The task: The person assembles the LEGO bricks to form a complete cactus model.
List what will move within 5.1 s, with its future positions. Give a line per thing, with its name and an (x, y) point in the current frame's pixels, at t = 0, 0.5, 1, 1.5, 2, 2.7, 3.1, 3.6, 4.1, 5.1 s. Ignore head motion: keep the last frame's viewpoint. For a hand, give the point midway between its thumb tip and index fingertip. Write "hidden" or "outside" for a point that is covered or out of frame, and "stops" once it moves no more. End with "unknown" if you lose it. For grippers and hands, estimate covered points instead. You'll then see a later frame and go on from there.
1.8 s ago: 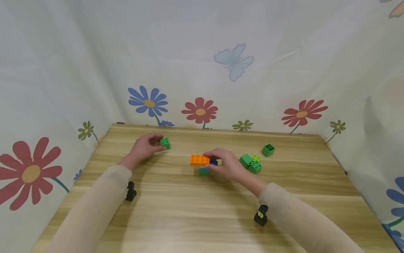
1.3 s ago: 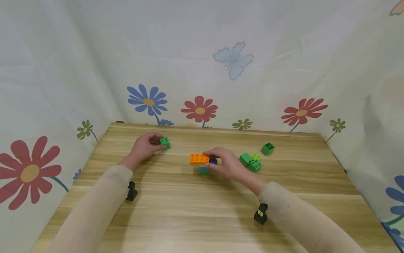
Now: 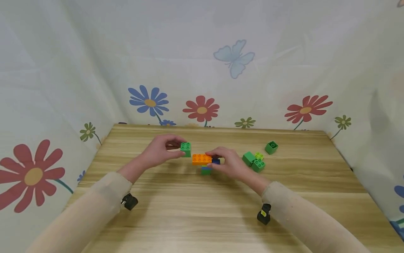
green square brick: (186, 149) (190, 152) (192, 154) (192, 154) (192, 153) (192, 152) (192, 150) (193, 150) stops
left hand: (182, 148) (186, 152) (190, 153) (189, 153) (189, 153) (185, 150) (180, 155) (186, 163) (196, 170) (201, 165)
right hand: (203, 159) (203, 159) (203, 159) (203, 159) (203, 159) (202, 159) (203, 159) (202, 160) (209, 156) (216, 155)

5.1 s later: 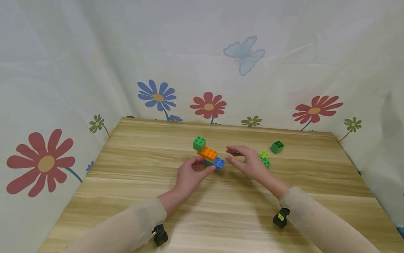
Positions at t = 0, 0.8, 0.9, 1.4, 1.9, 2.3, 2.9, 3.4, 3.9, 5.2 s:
right hand: (222, 152) (223, 155) (222, 155) (223, 155) (223, 156) (226, 155) (245, 151) (256, 152) (257, 156) (261, 153)

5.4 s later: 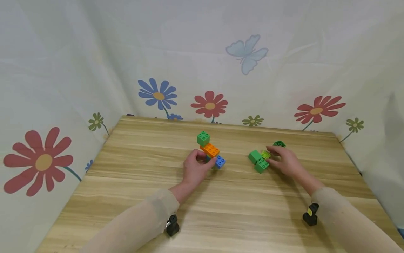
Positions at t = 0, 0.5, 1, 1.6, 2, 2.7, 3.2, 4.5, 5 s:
lime green brick: (266, 155) (266, 154) (265, 150) (249, 146) (239, 150) (233, 157) (233, 158) (227, 159) (225, 160)
right hand: (261, 153) (260, 153) (260, 149) (246, 145) (235, 150) (228, 157) (228, 158) (223, 159) (221, 161)

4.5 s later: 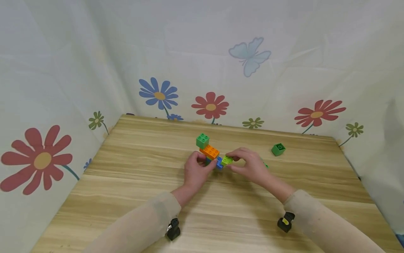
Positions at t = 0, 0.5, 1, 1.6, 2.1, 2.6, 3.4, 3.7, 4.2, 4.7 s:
green square brick: (266, 166) (266, 166) (266, 166) (266, 166) (266, 166) (266, 166) (266, 166) (258, 169) (257, 170) (255, 168)
right hand: (222, 160) (221, 162) (220, 163) (219, 163) (232, 160) (251, 158) (258, 165) (257, 166) (256, 167) (254, 164)

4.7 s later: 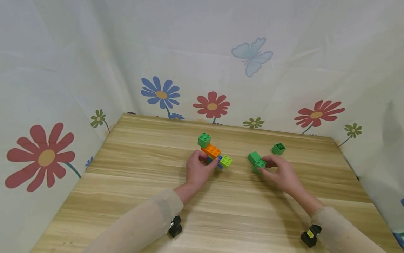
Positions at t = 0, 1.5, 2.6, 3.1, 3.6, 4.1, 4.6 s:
green square brick: (259, 165) (230, 156) stops
right hand: (255, 164) (225, 156) (224, 157) stops

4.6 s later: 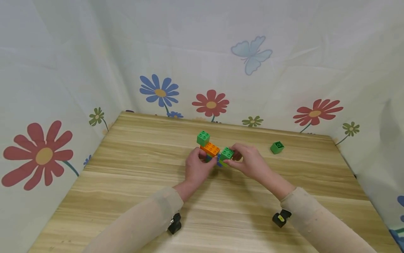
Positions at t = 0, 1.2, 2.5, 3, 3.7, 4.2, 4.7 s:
right hand: (222, 157) (236, 154) (252, 154) (249, 156) (250, 156) (250, 152) (252, 150)

